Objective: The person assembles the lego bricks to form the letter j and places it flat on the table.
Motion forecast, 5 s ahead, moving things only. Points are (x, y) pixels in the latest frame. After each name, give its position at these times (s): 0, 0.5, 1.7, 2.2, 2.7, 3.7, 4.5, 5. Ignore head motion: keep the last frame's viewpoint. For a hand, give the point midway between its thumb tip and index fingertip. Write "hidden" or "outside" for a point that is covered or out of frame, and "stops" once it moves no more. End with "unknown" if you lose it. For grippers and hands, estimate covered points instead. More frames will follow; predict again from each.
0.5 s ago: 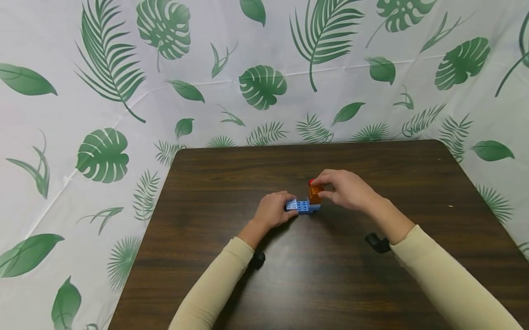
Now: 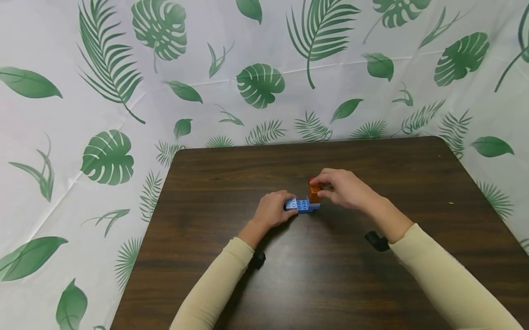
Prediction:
right hand: (316, 190) (316, 191) (314, 189) (323, 181) (319, 184) (322, 202) stops

